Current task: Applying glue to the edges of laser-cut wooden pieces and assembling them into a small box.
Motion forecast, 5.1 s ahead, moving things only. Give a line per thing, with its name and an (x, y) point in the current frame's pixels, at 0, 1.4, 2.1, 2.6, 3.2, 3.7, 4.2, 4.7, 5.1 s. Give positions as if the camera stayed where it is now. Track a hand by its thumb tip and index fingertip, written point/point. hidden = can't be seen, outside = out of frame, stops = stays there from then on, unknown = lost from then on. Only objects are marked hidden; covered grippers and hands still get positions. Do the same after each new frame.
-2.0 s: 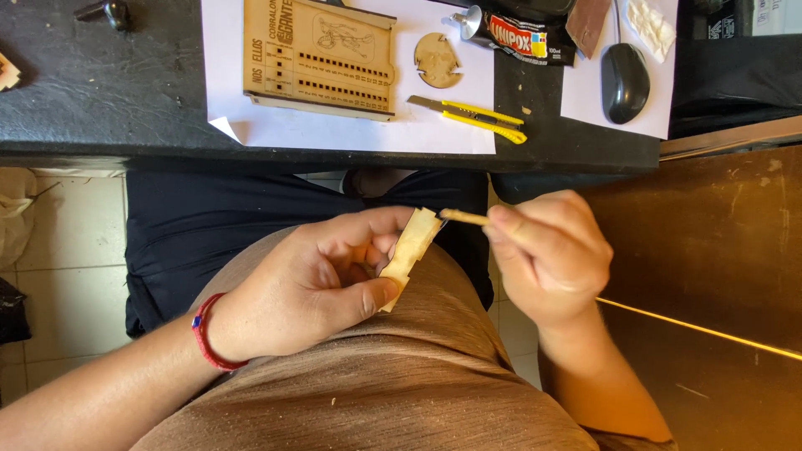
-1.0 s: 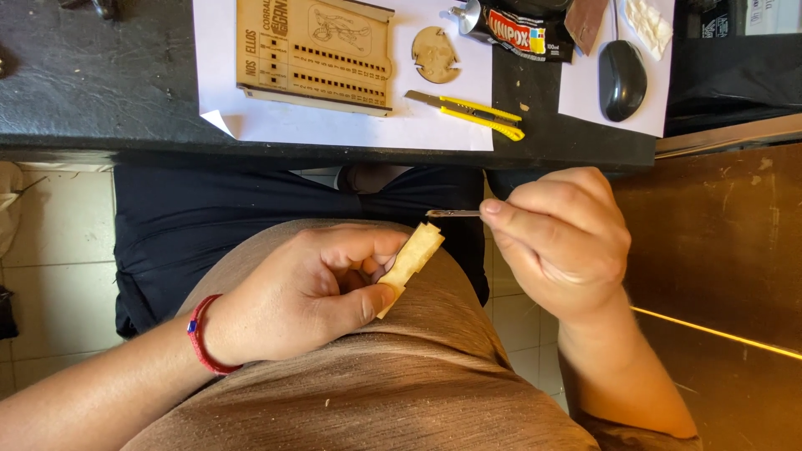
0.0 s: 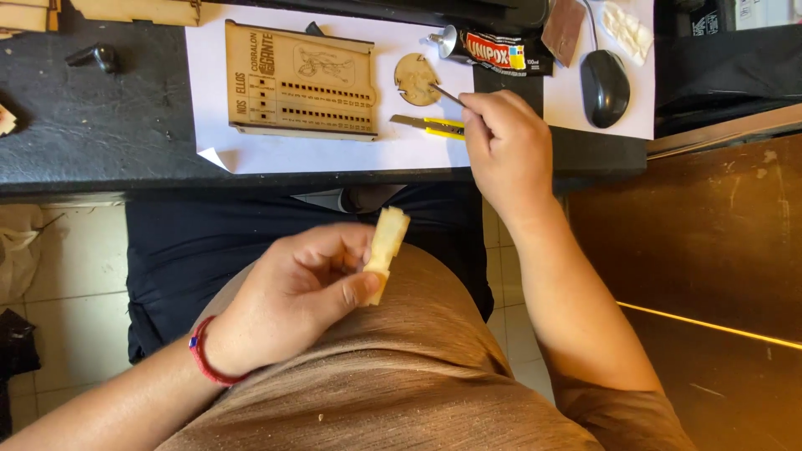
notched wooden side piece: (385, 251) (412, 50) (419, 34) (428, 66) (429, 87) (437, 97) (449, 119) (450, 134) (448, 135)
thin wooden glue applicator stick: (451, 96) (422, 105) (566, 20) (491, 139) (473, 153) (478, 177) (481, 180) (495, 160) (476, 205)
left hand: (378, 278)/(388, 266) (385, 71)/(385, 74) (399, 66)/(410, 62) (419, 106)/(420, 118) (425, 128)/(418, 150) (430, 136)/(419, 157) (434, 154)/(405, 191) (429, 168)/(420, 199) (428, 169)/(418, 194)
right hand: (472, 110)/(461, 100) (456, 105)/(440, 112) (574, 57)/(555, 60) (520, 155)/(511, 164) (497, 164)/(493, 177) (510, 184)/(511, 196) (511, 178)/(523, 191) (535, 161)/(542, 171) (505, 203)/(518, 208)

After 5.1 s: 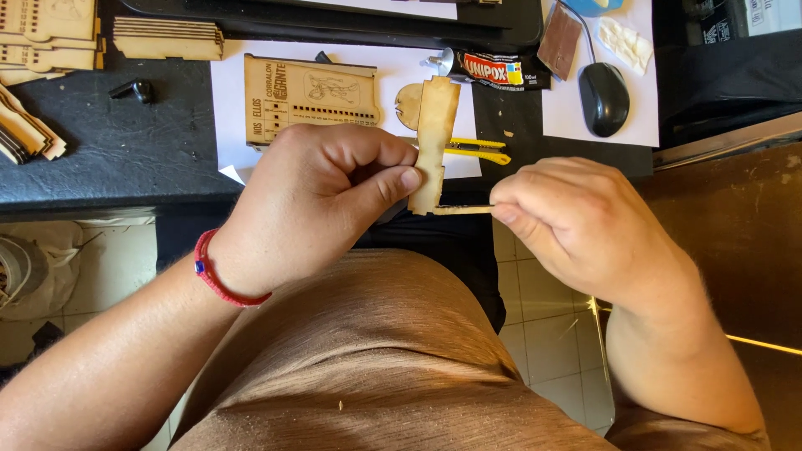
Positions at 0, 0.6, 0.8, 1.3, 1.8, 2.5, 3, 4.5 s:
notched wooden side piece: (432, 145) (424, 132) (431, 135) (426, 133) (412, 138) (400, 148) (402, 151) (427, 180)
thin wooden glue applicator stick: (465, 209) (473, 211) (460, 210) (446, 223) (452, 238) (447, 222) (450, 235) (482, 220)
left hand: (416, 176)/(407, 200) (414, 162)/(393, 201) (423, 165)/(393, 204) (422, 164)/(408, 193) (411, 173)/(410, 191) (409, 187)/(403, 197) (410, 189)/(403, 205) (421, 215)/(421, 217)
right hand: (491, 206)/(505, 212) (499, 210)/(511, 216) (489, 209)/(500, 217) (474, 226)/(478, 232) (477, 245)/(468, 248) (470, 239)/(460, 243) (470, 246)/(454, 269) (501, 209)/(517, 211)

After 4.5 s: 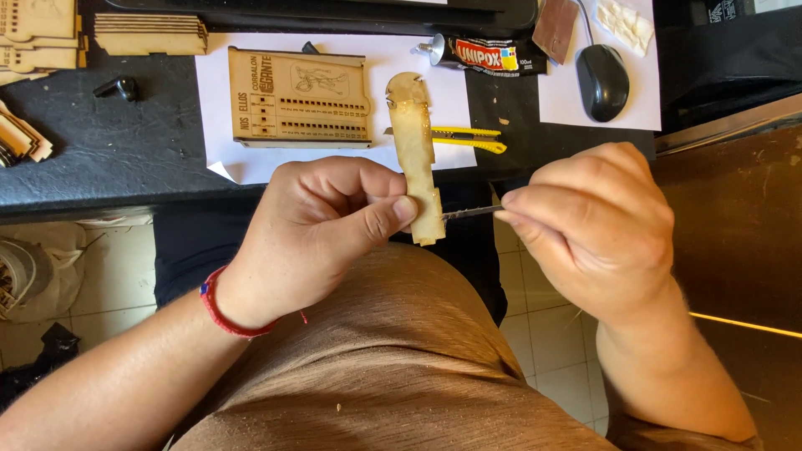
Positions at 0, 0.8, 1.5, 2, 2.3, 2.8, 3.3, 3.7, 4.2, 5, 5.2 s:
notched wooden side piece: (416, 173) (431, 199) (432, 213) (430, 223) (436, 234) (431, 236) (427, 246) (428, 246) (427, 249) (418, 232) (419, 230)
thin wooden glue applicator stick: (475, 212) (470, 227) (462, 221) (465, 226) (460, 234) (495, 224) (461, 246) (471, 238) (473, 248) (465, 238) (466, 235)
left hand: (411, 208)/(411, 211) (421, 231)/(416, 243) (418, 242)/(425, 251) (416, 251)/(426, 262) (424, 263)/(432, 276) (416, 261)/(433, 265) (412, 270)/(431, 276) (415, 273)/(430, 283) (415, 275)/(422, 291) (405, 254)/(408, 275) (401, 253)/(406, 255)
right hand: (494, 200)/(510, 202) (497, 202)/(499, 222) (481, 213)/(485, 204) (487, 218)/(483, 225) (475, 230)/(468, 217) (516, 221)/(516, 203) (481, 244)/(473, 229) (493, 235)/(500, 224) (501, 252)/(502, 233) (512, 218)/(504, 235) (497, 218)/(501, 229)

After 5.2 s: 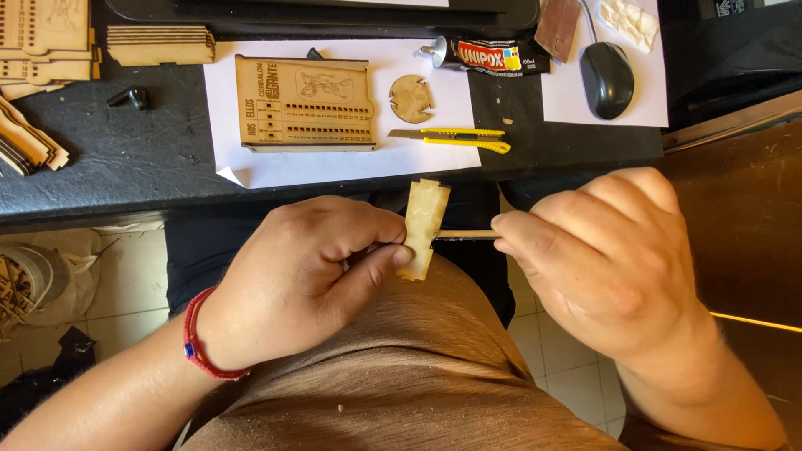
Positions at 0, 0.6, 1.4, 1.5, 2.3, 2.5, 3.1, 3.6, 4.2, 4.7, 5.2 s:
notched wooden side piece: (422, 229) (435, 246) (436, 241) (439, 242) (435, 239) (433, 237) (435, 250) (432, 250) (432, 258) (434, 268) (392, 240)
thin wooden glue applicator stick: (469, 233) (485, 243) (480, 247) (472, 250) (490, 242) (487, 236) (489, 197) (485, 192) (491, 203) (473, 190) (496, 109)
left hand: (404, 252)/(409, 254) (420, 268)/(425, 283) (424, 262)/(422, 276) (425, 263)/(423, 277) (422, 264)/(420, 266) (416, 263)/(414, 268) (420, 272)/(415, 277) (417, 267)/(412, 281) (414, 273)/(413, 283) (414, 280)/(416, 291) (380, 264)/(384, 262)
right hand: (499, 216)/(504, 227) (521, 228)/(529, 244) (510, 227)/(499, 251) (499, 231)/(494, 255) (522, 230)/(503, 232) (517, 232)/(510, 229) (515, 189)/(514, 175) (509, 180)/(507, 174) (514, 184)/(514, 187) (492, 170)/(496, 174) (520, 111)/(510, 104)

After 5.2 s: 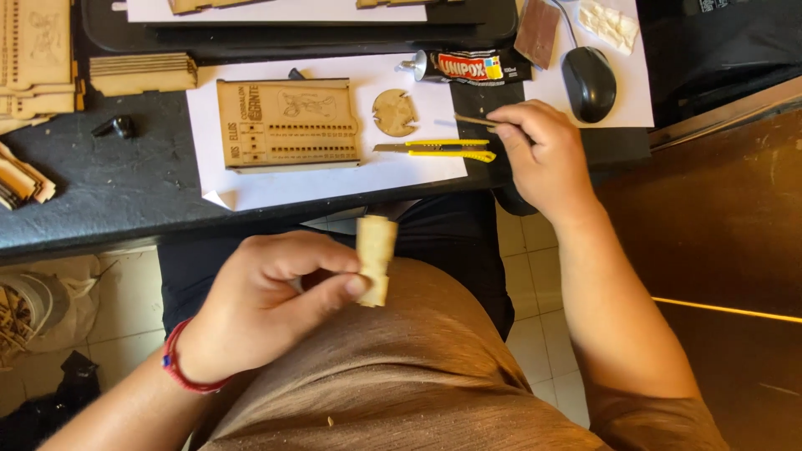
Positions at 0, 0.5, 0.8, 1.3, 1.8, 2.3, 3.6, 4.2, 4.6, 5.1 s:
notched wooden side piece: (373, 261) (318, 233) (328, 212) (356, 196) hidden hidden (454, 228) (404, 137) (363, 126) (351, 130)
thin wooden glue applicator stick: (477, 121) (431, 110) (424, 102) (440, 107) (440, 107) (440, 107) (440, 107) hidden hidden hidden
wooden box with engraved hinged lid: (287, 124) (287, 124) (287, 124) (287, 124) (287, 124) (287, 124) (321, 128) (304, 115) (279, 121) (256, 131)
left hand: (362, 286)/(368, 283) (318, 261)/(315, 254) (327, 238)/(325, 234) (345, 217)/(347, 218) (351, 217)/(326, 226) (365, 208)/(343, 215) (357, 185)/(364, 108) (297, 131)/(299, 47) (246, 136)/(211, 57) (233, 140)/(202, 53)
right hand: (501, 122)/(491, 116) (454, 107)/(442, 106) (443, 105)/(436, 97) (405, 153)/(399, 148) (372, 192)/(392, 204) (389, 216)/(404, 215) (462, 234)/(464, 238) (418, 150)/(418, 153) (378, 133)/(376, 129) (359, 137)/(361, 129)

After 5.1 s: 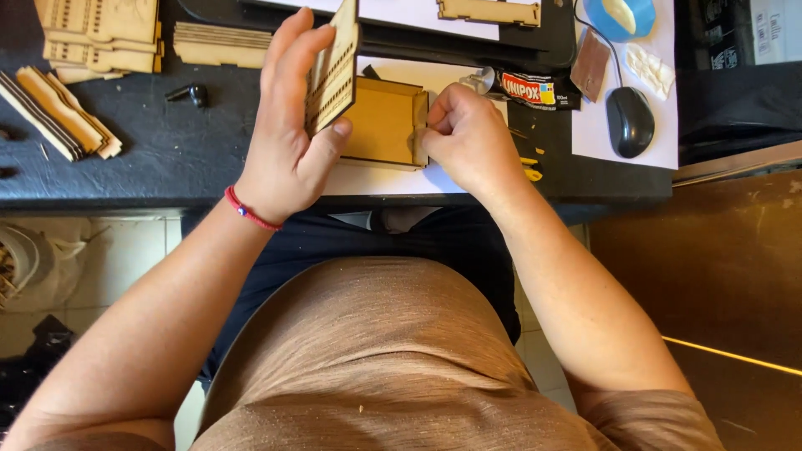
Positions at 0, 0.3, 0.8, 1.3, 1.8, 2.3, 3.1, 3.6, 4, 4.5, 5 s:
notched wooden side piece: (420, 128) (421, 129) (419, 126) (418, 125) (414, 124) (417, 126) (413, 131) (416, 124) (420, 113) (410, 99) (409, 92)
wooden box with engraved hinged lid: (363, 115) (359, 117) (351, 119) (349, 120) (355, 119) (351, 120) (353, 123) (365, 123) (356, 109) (329, 93) (333, 88)
left hand: (344, 121)/(327, 33) (337, 123)/(323, 30) (332, 117)/(318, 28) (335, 119)/(324, 24) (348, 121)/(327, 35) (348, 119)/(335, 42) (351, 120)/(340, 54) (347, 120)/(345, 86) (296, 93)/(285, 20) (264, 81)/(269, 22) (266, 76)/(274, 21)
right hand: (426, 136)/(430, 129) (428, 139)/(431, 123) (424, 137)/(430, 114) (419, 132)/(428, 96) (424, 131)/(420, 154) (421, 128)/(422, 150) (417, 129)/(419, 154) (425, 127)/(433, 164) (434, 167)/(425, 135) (404, 161)/(430, 121) (383, 144)/(427, 111)

